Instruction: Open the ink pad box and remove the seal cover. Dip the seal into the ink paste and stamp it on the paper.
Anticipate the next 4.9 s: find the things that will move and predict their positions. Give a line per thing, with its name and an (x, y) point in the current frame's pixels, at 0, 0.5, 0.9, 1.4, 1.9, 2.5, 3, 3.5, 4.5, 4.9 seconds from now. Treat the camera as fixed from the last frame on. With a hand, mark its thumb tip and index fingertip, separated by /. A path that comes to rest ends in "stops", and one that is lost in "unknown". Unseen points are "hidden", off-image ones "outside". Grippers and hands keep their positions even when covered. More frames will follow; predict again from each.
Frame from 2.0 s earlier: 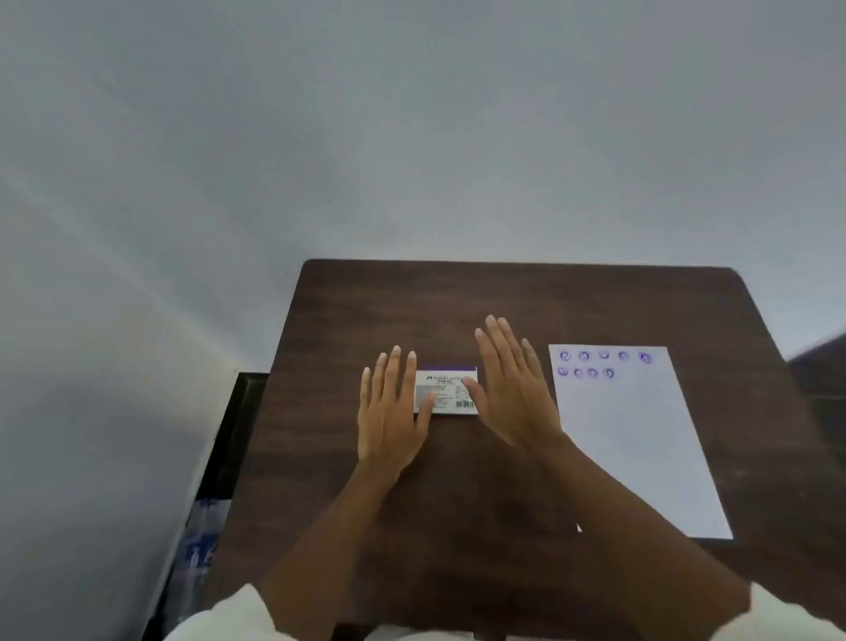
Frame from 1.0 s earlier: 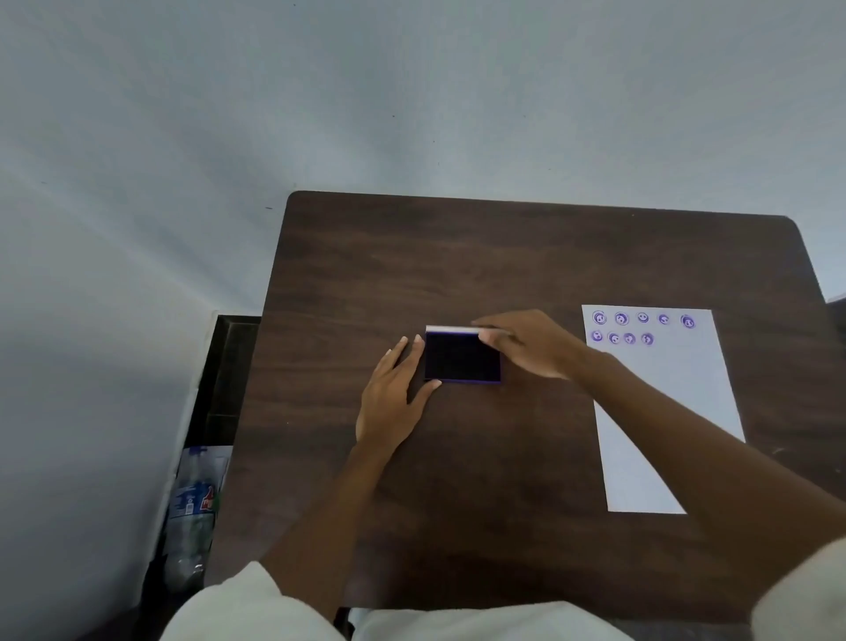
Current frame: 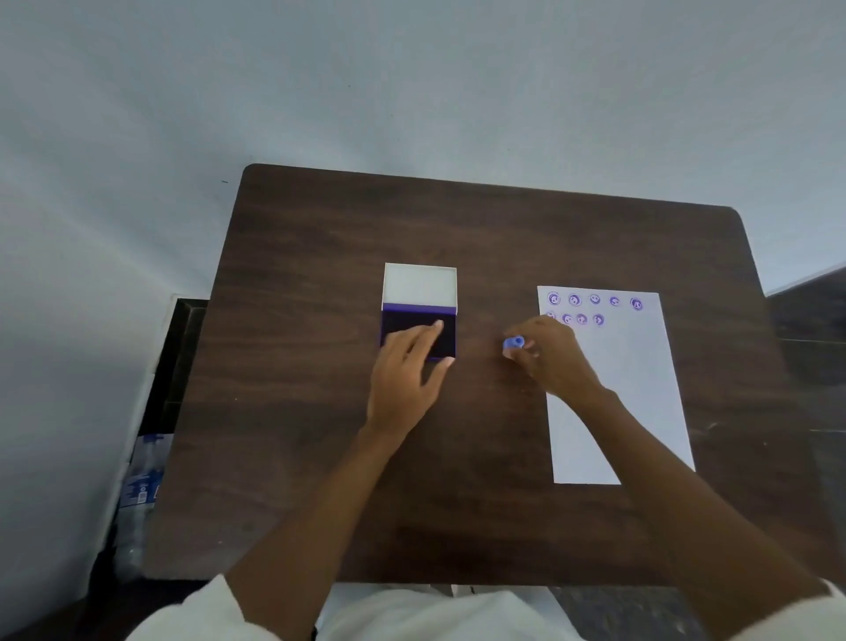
small blue seal stamp: (516, 344) (513, 341) (520, 340) (528, 342) (478, 334) (437, 328) (434, 328) (399, 329) (424, 337) (426, 336)
left hand: (446, 357)/(433, 323) (512, 357)/(493, 341) (501, 351)/(491, 341) (501, 344)/(476, 303) (465, 349)/(383, 307) (425, 361)/(368, 312) (420, 355)/(364, 308) stops
right hand: (508, 347)/(512, 347) (512, 338)/(517, 337) (527, 335)/(525, 335) (530, 336)/(530, 333) (476, 330)/(478, 326) (441, 342)/(434, 322) (437, 342)/(430, 320) (403, 343)/(394, 320) (428, 342)/(418, 328) (433, 344)/(422, 328)

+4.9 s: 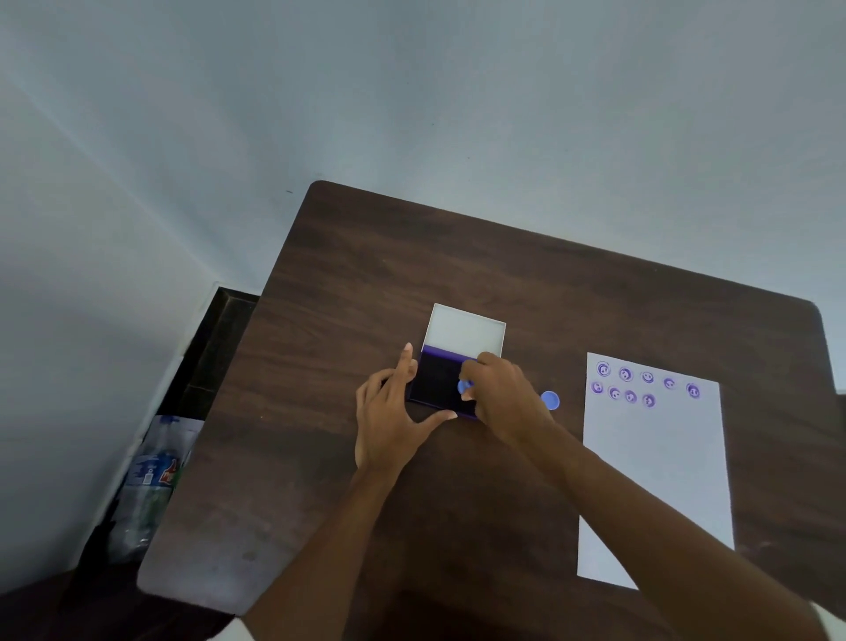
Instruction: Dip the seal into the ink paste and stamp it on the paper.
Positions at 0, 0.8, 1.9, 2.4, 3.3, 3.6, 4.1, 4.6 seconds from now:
small blue seal stamp: (465, 387) (475, 399) (689, 407) (669, 402) (721, 404) (688, 404) (674, 404) (670, 404)
left hand: (456, 408)/(402, 345) (453, 408)/(404, 347) (599, 500)/(588, 454) stops
right hand: (472, 399)/(463, 379) (472, 409)/(469, 388) (692, 413)/(691, 408) (684, 423)/(673, 406) (726, 407)/(721, 400) (690, 410)/(688, 399) (675, 410)/(674, 402) (686, 423)/(672, 406)

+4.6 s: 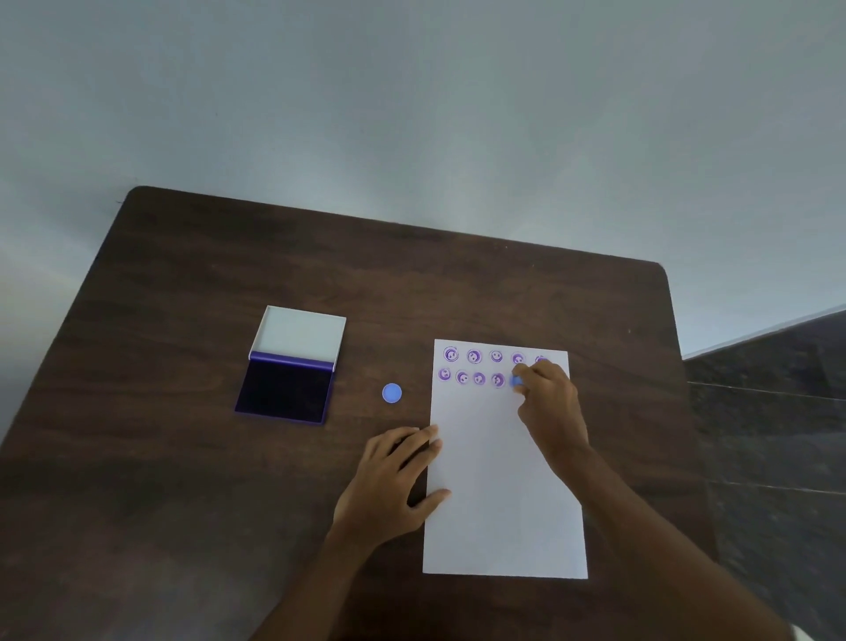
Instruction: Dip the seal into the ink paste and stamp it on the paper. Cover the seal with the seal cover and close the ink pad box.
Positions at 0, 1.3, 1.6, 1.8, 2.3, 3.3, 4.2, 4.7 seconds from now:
small blue seal stamp: (517, 381) hidden (276, 391) (277, 388) (512, 403) (519, 379) (527, 380) (561, 403)
left hand: (447, 489)/(439, 446) (294, 410)/(229, 358) (292, 414)/(247, 368) (293, 415)/(243, 365) (387, 473)/(366, 448) (442, 487)/(428, 435) (443, 488)/(429, 434) (425, 454)/(410, 417)

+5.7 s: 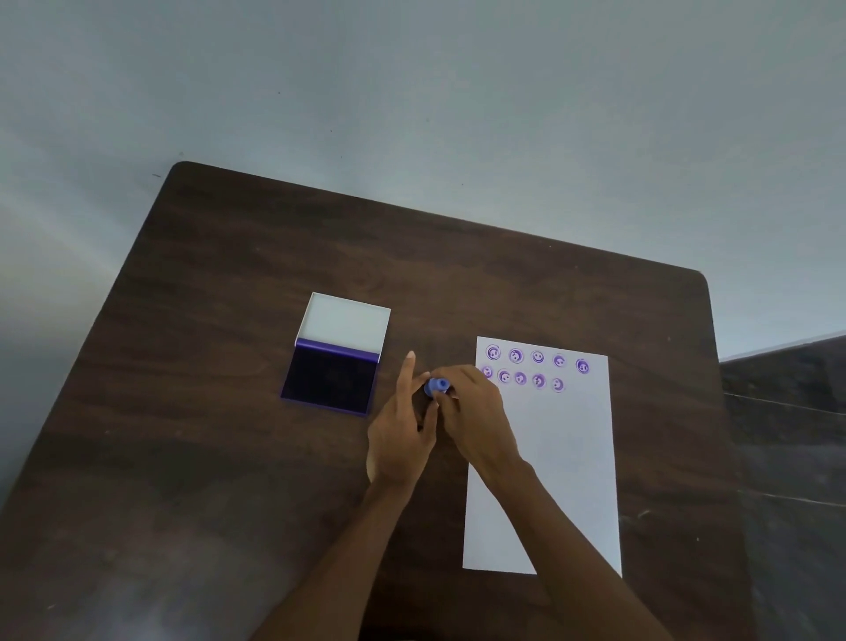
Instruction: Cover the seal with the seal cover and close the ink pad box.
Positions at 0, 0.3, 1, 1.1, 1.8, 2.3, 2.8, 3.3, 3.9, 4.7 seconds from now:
left hand: (438, 392)/(408, 358) (438, 400)/(408, 362) (441, 401)/(413, 364) (440, 397)/(411, 361) (436, 399)/(411, 362) (446, 404)/(403, 351) (296, 352)/(295, 329) (288, 325)/(289, 316) (280, 350)/(287, 333) (293, 403)/(284, 364)
right hand: (434, 406)/(447, 386) (430, 403)/(439, 382) (429, 404)/(437, 385) (429, 404)/(436, 388) (429, 409)/(437, 393) (428, 390)/(434, 389) (438, 376)/(441, 354) (373, 331)/(384, 326) (385, 350)/(382, 335) (354, 420)/(369, 385)

